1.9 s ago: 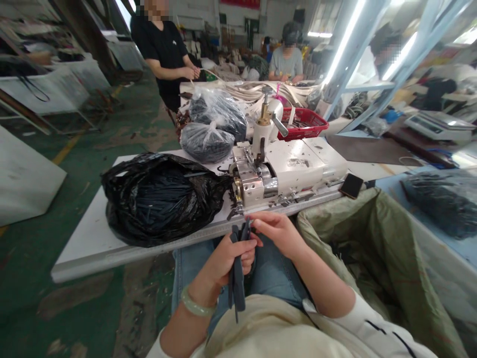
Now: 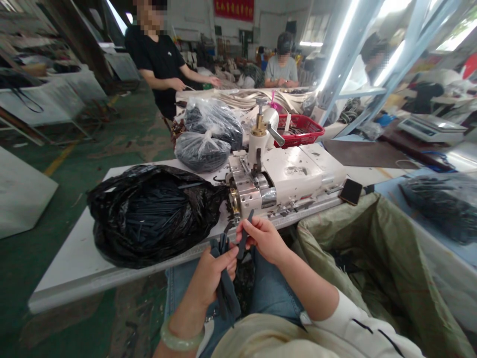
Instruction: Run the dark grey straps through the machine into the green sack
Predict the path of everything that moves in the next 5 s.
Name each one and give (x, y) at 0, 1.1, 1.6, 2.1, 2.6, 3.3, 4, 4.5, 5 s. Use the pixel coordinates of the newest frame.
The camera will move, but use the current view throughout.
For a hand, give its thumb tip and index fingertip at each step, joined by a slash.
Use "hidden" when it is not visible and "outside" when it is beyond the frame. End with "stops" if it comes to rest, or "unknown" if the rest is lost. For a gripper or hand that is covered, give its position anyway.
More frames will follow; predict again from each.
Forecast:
bundle of dark grey straps: (224, 276) (215, 280) (223, 300) (215, 293) (218, 287) (229, 283) (219, 280) (236, 280) (218, 277)
dark grey strap: hidden hidden (232, 257) (245, 239) (245, 237) (251, 226) (314, 204) hidden hidden
left hand: (240, 246)/(234, 248) (233, 249)/(237, 246) (247, 265)/(242, 268) (233, 254)/(244, 257) (235, 252)/(237, 258) (245, 251)/(245, 255) (237, 248)/(240, 247) (250, 249)/(252, 250) (213, 239)/(221, 253)

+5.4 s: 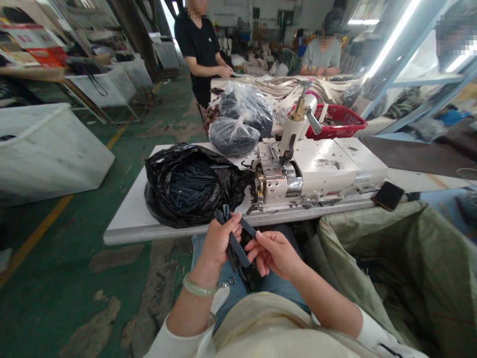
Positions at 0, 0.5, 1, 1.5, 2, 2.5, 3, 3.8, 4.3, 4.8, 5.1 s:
bundle of dark grey straps: (232, 242) (234, 237) (247, 242) (246, 239) (245, 232) (233, 230) (233, 233) (238, 233) (238, 242) stops
dark grey strap: (248, 228) (257, 216) (289, 179) (284, 192) (261, 210) (264, 223) (286, 177) hidden hidden hidden hidden
dark grey strap: hidden hidden hidden hidden hidden hidden hidden hidden (248, 239) (258, 236) (258, 231)
left hand: (243, 213)/(236, 223) (242, 211)/(235, 219) (261, 220)/(253, 225) (258, 217)/(251, 223) (256, 213)/(252, 208) (247, 214)/(244, 214) (244, 210)/(240, 213) (248, 206)/(244, 212) (244, 208)/(246, 220) (246, 216)/(239, 223) (250, 217)/(244, 222)
right hand: (259, 231)/(247, 248) (266, 220)/(263, 212) (288, 180)/(286, 190) (286, 195)/(278, 189) (264, 214)/(258, 209) (271, 238)/(265, 209) (286, 179)/(290, 189) (363, 240)/(372, 251) (244, 245)/(249, 255) (262, 233)/(253, 243) (261, 222)/(255, 235)

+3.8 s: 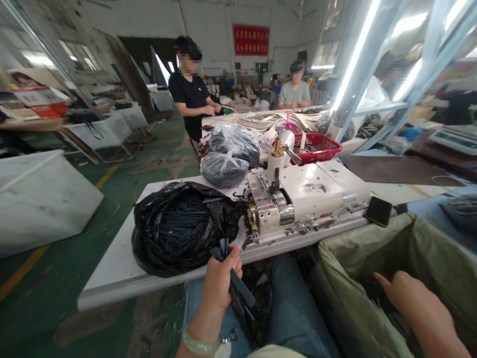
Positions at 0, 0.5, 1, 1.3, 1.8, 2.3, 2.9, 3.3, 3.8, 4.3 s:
bundle of dark grey straps: (234, 278) (235, 290) (229, 287) (233, 288) (230, 283) (232, 278) (232, 287) (222, 268) (232, 292) (240, 288)
dark grey strap: hidden (245, 284) (256, 279) (255, 273) (273, 200) hidden hidden hidden hidden hidden
dark grey strap: hidden hidden hidden hidden hidden hidden hidden (243, 284) (254, 279) (256, 269)
left hand: (242, 246)/(239, 252) (238, 248)/(242, 260) (241, 257)/(235, 265) (245, 258)/(239, 264) (243, 250)/(242, 259) (231, 242)/(242, 256) (234, 250)/(236, 253) (217, 242)/(220, 246) (239, 256)/(240, 261) (252, 256)/(249, 261)
right hand: (367, 265)/(379, 277) (241, 292)/(249, 304) (259, 276)/(252, 288) (258, 262)/(253, 278) (280, 207)/(281, 215) unknown

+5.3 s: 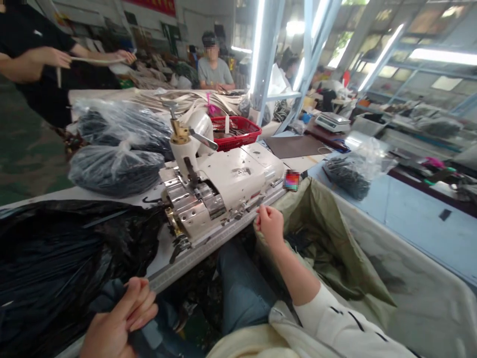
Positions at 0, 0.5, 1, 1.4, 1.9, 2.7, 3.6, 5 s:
bundle of dark grey straps: (169, 300) (178, 284) (136, 299) (140, 313) (158, 316) (144, 329) (143, 325) (132, 325)
dark grey strap: hidden hidden (168, 300) (191, 268) (184, 289) (196, 271) (195, 279) (284, 218)
right hand: (261, 206)/(256, 216) (209, 293)/(212, 297) (174, 317)/(189, 319) (198, 276)/(195, 286) (182, 296)/(188, 303) (208, 257)/(186, 273) (201, 300)/(191, 275) (279, 214)/(288, 211)

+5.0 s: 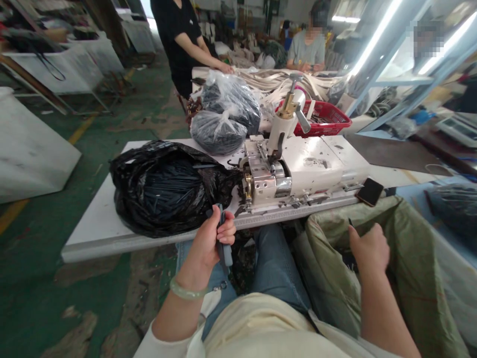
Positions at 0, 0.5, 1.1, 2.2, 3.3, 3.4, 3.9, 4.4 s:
bundle of dark grey straps: (222, 239) (220, 242) (212, 250) (210, 231) (218, 239) (224, 236) (213, 239) (198, 237)
dark grey strap: hidden (229, 245) (235, 237) (273, 176) hidden hidden hidden hidden
dark grey strap: hidden hidden hidden hidden hidden hidden (226, 252) (234, 247)
left hand: (221, 204)/(232, 217) (215, 212)/(226, 222) (228, 223)/(225, 231) (226, 215)/(228, 223) (213, 206)/(227, 219) (216, 205)/(230, 218) (208, 212)/(220, 226) (205, 215)/(212, 222)
right hand: (347, 218)/(359, 219) (229, 255)/(237, 269) (245, 253)/(237, 245) (274, 181)/(273, 195) unknown

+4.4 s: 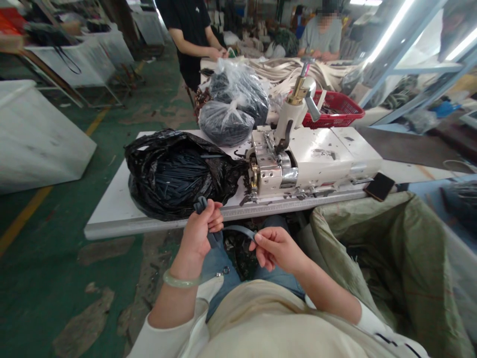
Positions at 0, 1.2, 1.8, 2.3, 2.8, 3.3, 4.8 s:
bundle of dark grey straps: (206, 219) (221, 215) (222, 215) (235, 217) (229, 227) (222, 222) (224, 219)
dark grey strap: (240, 230) (275, 184) (288, 169) hidden hidden hidden hidden
dark grey strap: hidden hidden hidden hidden (238, 217) (247, 217) (281, 165)
left hand: (213, 198)/(219, 206) (242, 203)/(241, 209) (235, 200)/(235, 208) (227, 194)/(244, 195) (231, 204)/(241, 201) (233, 203)/(237, 206) (238, 201)/(241, 206)
right hand: (255, 236)/(251, 250) (275, 186)/(273, 201) (291, 168)/(293, 173) unknown

